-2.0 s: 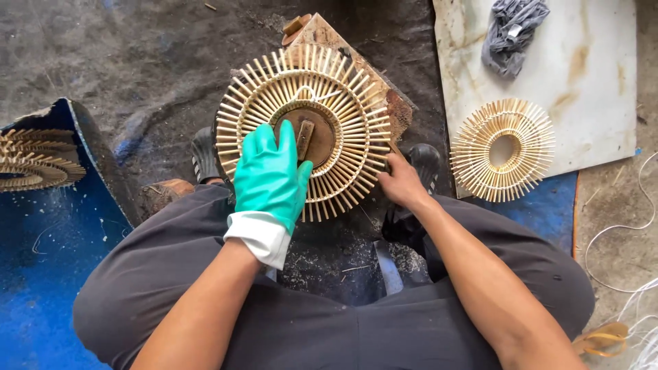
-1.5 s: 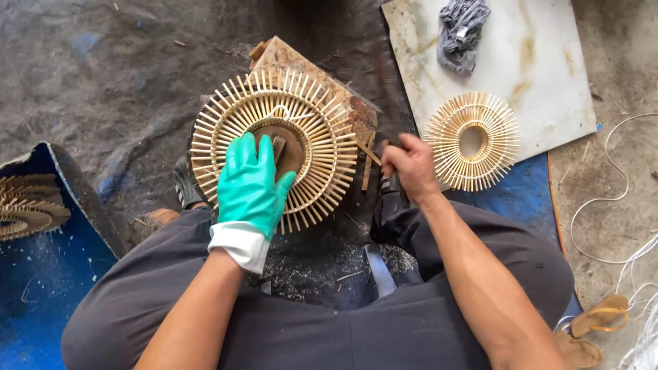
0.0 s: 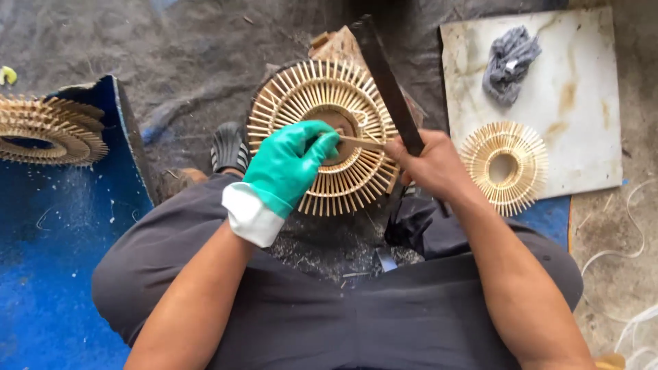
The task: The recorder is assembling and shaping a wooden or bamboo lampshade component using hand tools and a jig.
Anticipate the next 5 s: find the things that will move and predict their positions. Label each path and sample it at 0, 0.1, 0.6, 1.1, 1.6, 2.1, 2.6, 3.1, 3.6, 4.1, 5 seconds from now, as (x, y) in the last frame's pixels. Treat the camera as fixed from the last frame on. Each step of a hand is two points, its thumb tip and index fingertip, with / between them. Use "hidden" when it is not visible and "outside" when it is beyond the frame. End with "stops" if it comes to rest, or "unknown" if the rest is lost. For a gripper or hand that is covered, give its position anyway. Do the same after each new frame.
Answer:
large bamboo spoked ring: (327, 137) (322, 142) (313, 140) (309, 136) (304, 136) (302, 136) (295, 135) (292, 134) (293, 128) (304, 125) (306, 129)
dark machete: (396, 103) (401, 108) (428, 106) (412, 110) (404, 108) (418, 106) (399, 110) (414, 107) (401, 108) (411, 109) (478, 180)
thin bamboo measuring stick: (396, 147) (403, 141) (435, 134) (424, 138) (413, 136) (421, 133) (405, 132) (413, 131) (406, 134) (416, 137) (398, 148)
round wooden jig: (332, 134) (328, 142) (318, 146) (319, 140) (311, 141) (309, 141) (304, 138) (297, 136) (303, 129) (311, 125) (313, 128)
left hand: (333, 142)/(337, 137) (334, 151)/(322, 128) (327, 171)/(315, 130) (325, 167)/(317, 129) (320, 167)/(306, 121) (306, 161)/(311, 124) (315, 163)/(296, 113) (312, 160)/(284, 114) (311, 149)/(300, 117) (321, 152)/(305, 107) (322, 142)/(314, 112)
right hand: (390, 143)/(393, 149) (396, 142)/(403, 149) (424, 134)/(434, 136) (408, 138)/(421, 140) (398, 133)/(415, 144) (409, 131)/(419, 137) (392, 133)/(403, 140) (400, 128)/(411, 137) (392, 130)/(403, 141) (403, 131)/(417, 146) (402, 164)/(404, 156)

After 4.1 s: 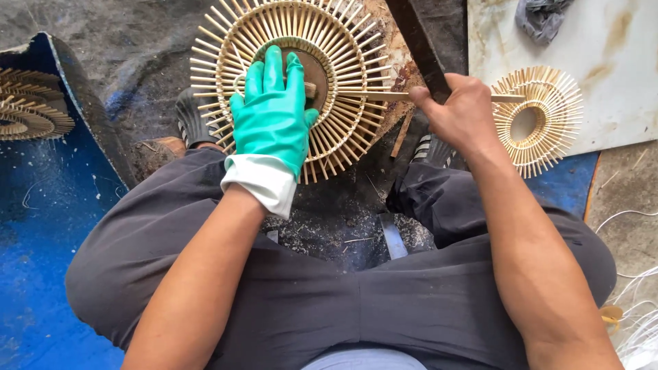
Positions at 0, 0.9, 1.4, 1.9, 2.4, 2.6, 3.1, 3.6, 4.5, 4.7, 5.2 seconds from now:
large bamboo spoked ring: (291, 82) (295, 87) (295, 81) (294, 85) (301, 86) (299, 84) (302, 85) (301, 92) stops
dark machete: (426, 60) (516, 163) (517, 159) (522, 166) (539, 149) (556, 93) (457, 72) (465, 78) (449, 73) (465, 73) (499, 79)
thin bamboo measuring stick: (430, 97) (414, 119) (413, 120) (398, 134) (405, 131) (457, 100) (438, 101) (442, 101) (435, 101) (450, 96) (397, 101)
round wooden jig: (300, 82) (303, 86) (301, 78) (302, 82) (308, 84) (308, 85) (312, 84) (309, 91) stops
left hand: (314, 116)/(292, 59) (314, 103)/(304, 65) (312, 116)/(308, 64) (313, 115)/(307, 61) (311, 118)/(316, 66) (301, 105)/(316, 67) (319, 118)/(303, 48) (301, 122)/(305, 65) (321, 126)/(304, 68) (321, 130)/(303, 68) (322, 123)/(307, 64)
right hand: (414, 88)/(430, 106) (414, 139)/(417, 129) (388, 123)/(396, 107) (397, 136)/(398, 128) (416, 125)/(416, 124) (458, 95)/(472, 84) (417, 91)/(434, 89) (427, 93)/(443, 98) (414, 91)/(429, 94) (426, 91)/(444, 98) (404, 98)/(415, 100)

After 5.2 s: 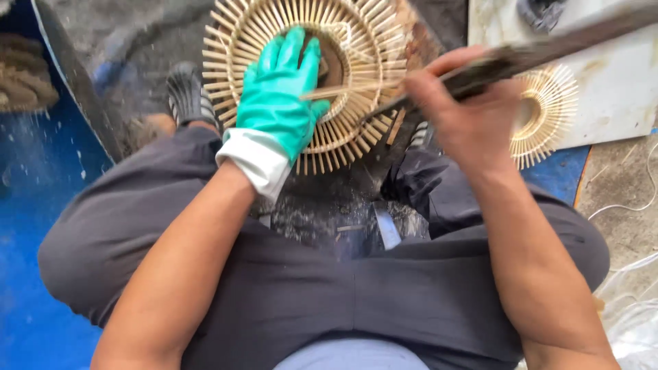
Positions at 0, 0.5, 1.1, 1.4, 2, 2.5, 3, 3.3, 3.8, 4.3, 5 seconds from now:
large bamboo spoked ring: (304, 72) (302, 73) (301, 68) (301, 76) (297, 71) (287, 72) (288, 68) (288, 63) (290, 62) (289, 62) (297, 58)
dark machete: (514, 62) (488, 47) (453, 55) (487, 51) (450, 52) (443, 49) (457, 52) (445, 48) (459, 48) (450, 54) (545, 65)
thin bamboo measuring stick: (406, 82) (468, 72) (434, 81) (473, 66) (438, 78) (429, 78) (439, 77) (433, 76) (443, 74) (437, 82) (416, 76)
round wooden jig: (314, 70) (311, 75) (312, 70) (311, 79) (309, 72) (300, 72) (301, 68) (302, 63) (300, 60) (303, 60) (308, 60)
left hand: (325, 105)/(311, 42) (321, 112)/(304, 45) (319, 108)/(303, 40) (320, 109)/(302, 51) (320, 108)/(301, 40) (311, 110)/(289, 36) (299, 91)/(303, 31) (316, 107)/(295, 29) (316, 98)/(291, 31) (312, 97)/(301, 29) (299, 91)/(316, 37)
right hand: (414, 79)/(425, 81) (446, 63)/(463, 71) (417, 72)/(432, 74) (449, 55)/(463, 65) (417, 68)/(431, 71) (404, 70)/(421, 69) (419, 70)/(437, 76) (408, 65)/(426, 63) (421, 62)/(438, 61) (414, 72)/(434, 78) (431, 67)/(448, 60)

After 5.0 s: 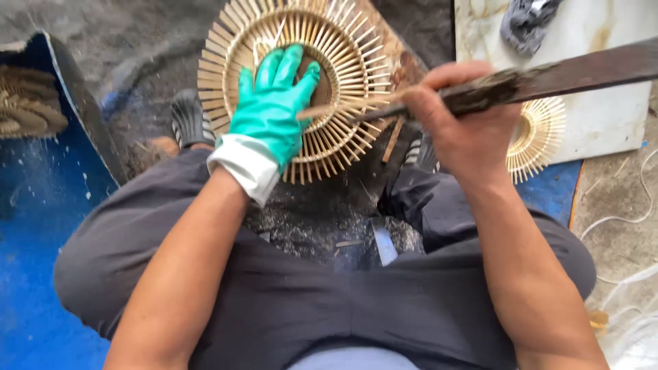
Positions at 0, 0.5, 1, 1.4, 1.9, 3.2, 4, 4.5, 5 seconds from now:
large bamboo spoked ring: (295, 84) (297, 88) (297, 88) (307, 100) (262, 35) (301, 93) (299, 92) (297, 99) (296, 98)
dark machete: (514, 86) (489, 63) (450, 74) (470, 70) (446, 90) (406, 85) (421, 222) (412, 208) (414, 206)
thin bamboo measuring stick: (401, 98) (471, 82) (429, 98) (415, 63) (403, 121) stops
round wooden jig: (304, 85) (307, 89) (308, 88) (308, 108) (308, 108) (311, 91) (314, 96) (314, 102) (310, 102)
left hand: (297, 113)/(312, 66) (315, 122)/(297, 59) (315, 122)/(301, 59) (323, 205)/(323, 146) (185, 116)/(184, 92) (331, 142)/(325, 56) (317, 122)/(319, 50) (313, 126)/(322, 65) (313, 121)/(326, 72)
right hand: (413, 90)/(429, 83) (442, 73)/(463, 76) (414, 90)/(428, 94) (431, 77)/(430, 92) (427, 90)/(422, 93) (386, 105)/(388, 103) (428, 199)/(435, 173) (412, 192)/(414, 168) (408, 182)/(407, 158)

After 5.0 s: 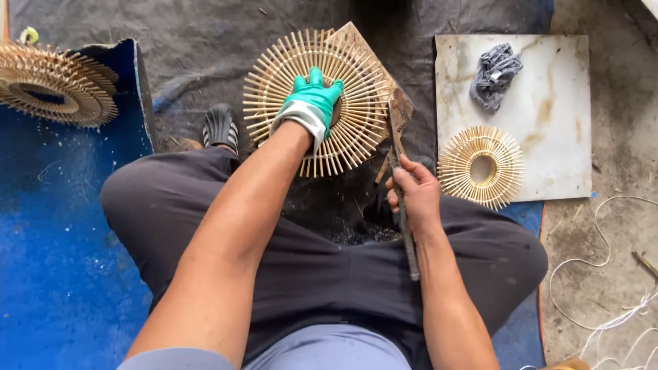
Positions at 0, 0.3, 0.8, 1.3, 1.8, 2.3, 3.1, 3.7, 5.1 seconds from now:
large bamboo spoked ring: (318, 103) (315, 107) (313, 103) (311, 103) (310, 110) (306, 104) (307, 101) stops
left hand: (329, 120)/(342, 88) (334, 132)/(342, 90) (330, 138)/(335, 80) (323, 139)/(339, 85) (326, 128)/(339, 96) (327, 137)/(326, 78) (316, 130)/(334, 86) (324, 128)/(324, 79) (327, 131)/(324, 71)

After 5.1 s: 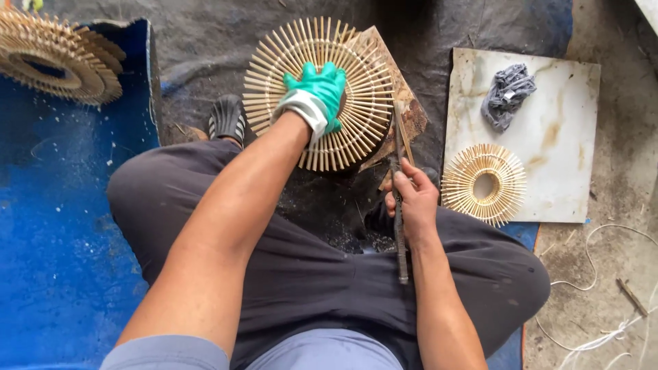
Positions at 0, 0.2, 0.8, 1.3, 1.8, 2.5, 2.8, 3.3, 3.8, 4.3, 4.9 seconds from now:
dark machete: (398, 195) (399, 193) (401, 194) (402, 194) (403, 191) (406, 192) (404, 194) (407, 191) (405, 192) (407, 193) (400, 209)
left hand: (339, 130)/(341, 70) (336, 131)/(344, 73) (341, 131)/(352, 84) (338, 130)/(346, 70) (347, 123)/(353, 74) (336, 129)/(352, 73) (350, 123)/(357, 75) (343, 129)/(352, 68) (349, 124)/(358, 74) (343, 126)/(353, 67) (342, 126)/(353, 70)
right hand: (399, 174)/(399, 159) (398, 173)/(398, 158) (401, 171)/(401, 156) (402, 171)/(404, 156) (406, 172)/(410, 156) (406, 173)/(407, 157) (405, 172)/(409, 156) (408, 170)/(411, 156) (404, 172)/(404, 157) (410, 175)/(414, 160) (400, 187)/(404, 172)

